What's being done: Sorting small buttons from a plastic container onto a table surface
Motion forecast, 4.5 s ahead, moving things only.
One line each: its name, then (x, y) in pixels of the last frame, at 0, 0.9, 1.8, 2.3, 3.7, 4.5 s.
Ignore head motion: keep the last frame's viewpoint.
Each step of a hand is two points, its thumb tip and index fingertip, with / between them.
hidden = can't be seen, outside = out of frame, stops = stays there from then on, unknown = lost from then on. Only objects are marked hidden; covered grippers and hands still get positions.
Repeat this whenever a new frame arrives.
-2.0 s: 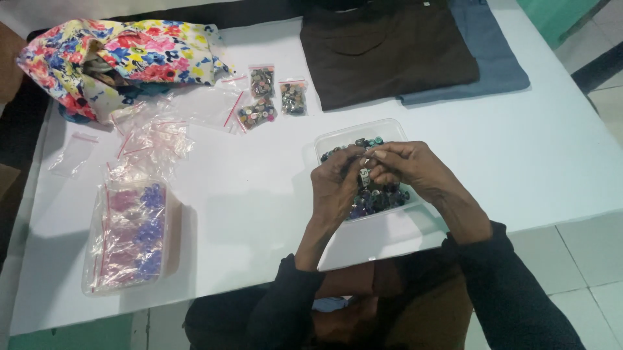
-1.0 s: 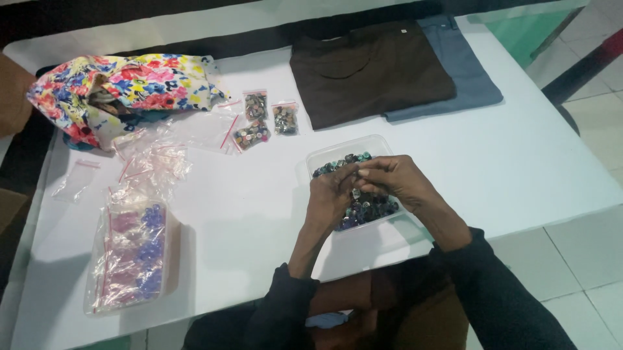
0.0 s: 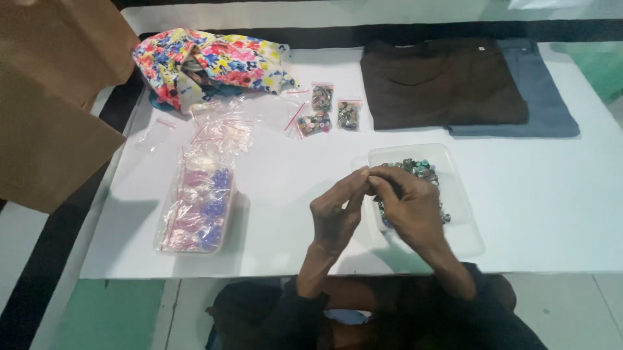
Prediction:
left hand: (366, 181)/(371, 171) (308, 208)/(309, 195) (360, 200)/(366, 193) (403, 209)/(413, 190) (408, 191)/(413, 184) (406, 184)/(414, 179)
right hand: (370, 177)/(365, 172) (313, 207)/(315, 187) (386, 208)/(384, 202) (430, 179)/(426, 173) (426, 186)/(426, 187) (424, 181)/(425, 180)

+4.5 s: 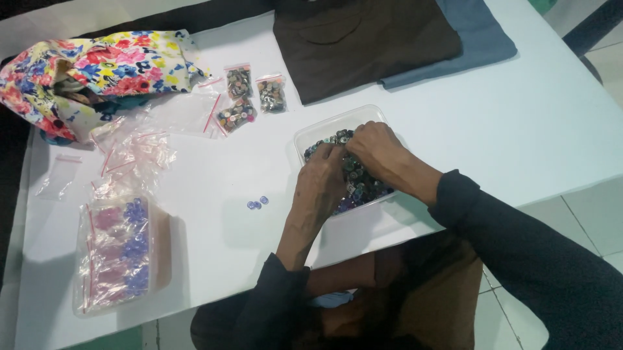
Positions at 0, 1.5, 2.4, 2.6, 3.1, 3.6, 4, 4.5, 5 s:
few translucent purple buttons: hidden hidden (350, 153) (349, 157) hidden hidden hidden hidden (327, 148)
left hand: (339, 160)/(348, 152) (338, 155)/(343, 147) (342, 159)/(347, 150) (342, 160)/(348, 150) (343, 160)/(351, 150) (339, 155)/(340, 146) (332, 152)/(334, 140) (328, 153)/(326, 142) (324, 154)/(324, 144)
right hand: (366, 148)/(367, 147) (365, 145)/(361, 146) (349, 142)/(343, 150) (348, 129)/(342, 149) (347, 157)/(339, 149) (366, 159)/(356, 157) (365, 155)/(355, 160) (342, 153)/(339, 152) (333, 156)/(327, 139)

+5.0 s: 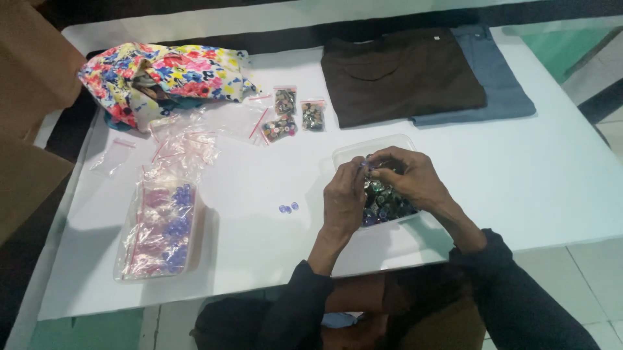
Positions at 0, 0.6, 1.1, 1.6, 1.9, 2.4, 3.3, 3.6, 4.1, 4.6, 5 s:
few translucent purple buttons: (368, 165) (323, 196) (292, 218) stops
left hand: (364, 170)/(364, 162) (275, 228)/(271, 220) (287, 223)/(283, 212) (285, 219)/(282, 212) (283, 222)/(281, 217) (284, 225)/(282, 213) (339, 203)/(344, 195) (361, 183)/(371, 170) (361, 195)/(375, 168) (363, 187)/(370, 183) (363, 178)/(372, 165)
right hand: (371, 173)/(368, 157) (298, 240)/(300, 230) (291, 225)/(298, 206) (291, 222)/(299, 201) (293, 223)/(301, 200) (291, 223)/(295, 198) (376, 181)/(366, 174) (399, 194)/(390, 193) (402, 165)/(389, 163) (401, 176)/(392, 171) (398, 193)/(383, 199)

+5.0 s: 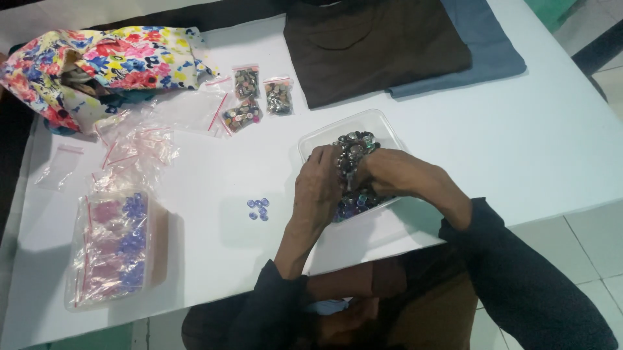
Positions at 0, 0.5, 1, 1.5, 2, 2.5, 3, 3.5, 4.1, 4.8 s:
few translucent purple buttons: hidden hidden hidden hidden hidden hidden (346, 166) (348, 161) (275, 229) (257, 214)
left hand: (331, 169)/(340, 153) (332, 166)/(341, 153) (332, 163)/(343, 156) (339, 177)/(339, 167) (338, 166)/(346, 149) (339, 178)/(343, 172) (350, 170)/(344, 166) (351, 165)/(345, 160) (249, 241)/(244, 237) (255, 223)/(246, 207)
right hand: (372, 182)/(357, 188) (369, 165)/(364, 166) (376, 174)/(368, 167) (357, 152)/(352, 147) (360, 156)/(354, 145) (361, 158)/(351, 150) (359, 161)/(351, 148) (355, 159)/(350, 147) (276, 232)/(277, 225) (264, 217)/(265, 194)

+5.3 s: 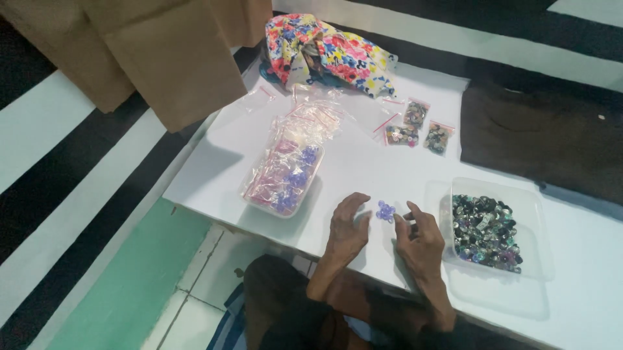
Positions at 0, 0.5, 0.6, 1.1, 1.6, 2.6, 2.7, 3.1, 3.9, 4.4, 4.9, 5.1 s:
small clear zip bag with red seal: hidden hidden hidden hidden hidden hidden hidden (338, 125) (363, 175) (384, 230) (406, 230) (395, 243)
left hand: (369, 213)/(369, 197) (343, 192)/(345, 176) (343, 194)/(343, 175) (346, 187)/(340, 172) (345, 182)/(340, 170) (345, 185)/(339, 169) (352, 195)/(336, 159) (343, 189)/(334, 150) (365, 182)/(361, 182) (378, 229)/(366, 221) (400, 244)/(402, 236) (390, 239)/(394, 234)
right hand: (396, 216)/(408, 204) (341, 142)/(340, 129) (337, 134)/(338, 117) (343, 126)/(342, 126) (341, 125)/(339, 122) (342, 126)/(342, 122) (343, 126)/(344, 113) (341, 136)/(339, 131) (381, 173)/(377, 168) (404, 235)/(398, 231) (398, 248)/(391, 239) (402, 246)/(395, 240)

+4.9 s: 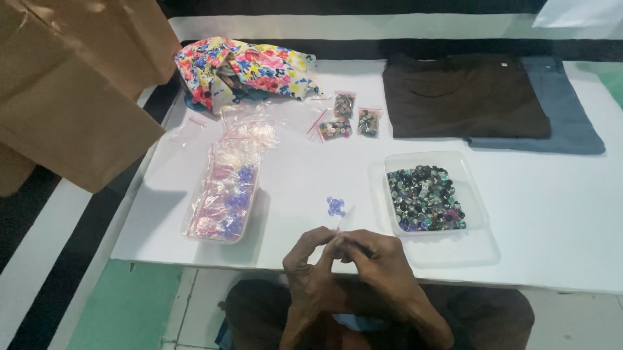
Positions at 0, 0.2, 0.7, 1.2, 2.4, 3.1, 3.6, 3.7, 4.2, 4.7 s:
small clear zip bag with red seal: (343, 226) (337, 241) (337, 239) (347, 251) (326, 245) (303, 215) (315, 205) (314, 208) (304, 204) (312, 203)
left hand: (340, 240)/(340, 233) (330, 239)/(332, 233) (331, 242)/(338, 240) (339, 250)/(346, 257) (313, 262)/(321, 249) (299, 224)/(301, 223) (310, 212)/(310, 209) (313, 212)/(314, 207) (299, 209)/(296, 207) (307, 210)/(306, 207)
right hand: (340, 245)/(332, 238) (344, 241)/(337, 237) (346, 258)/(333, 247) (367, 270)/(346, 256) (354, 258)/(339, 237) (339, 209)/(338, 206) (318, 208)/(310, 201) (316, 207)/(307, 199) (348, 208)/(333, 190) (350, 204)/(348, 200)

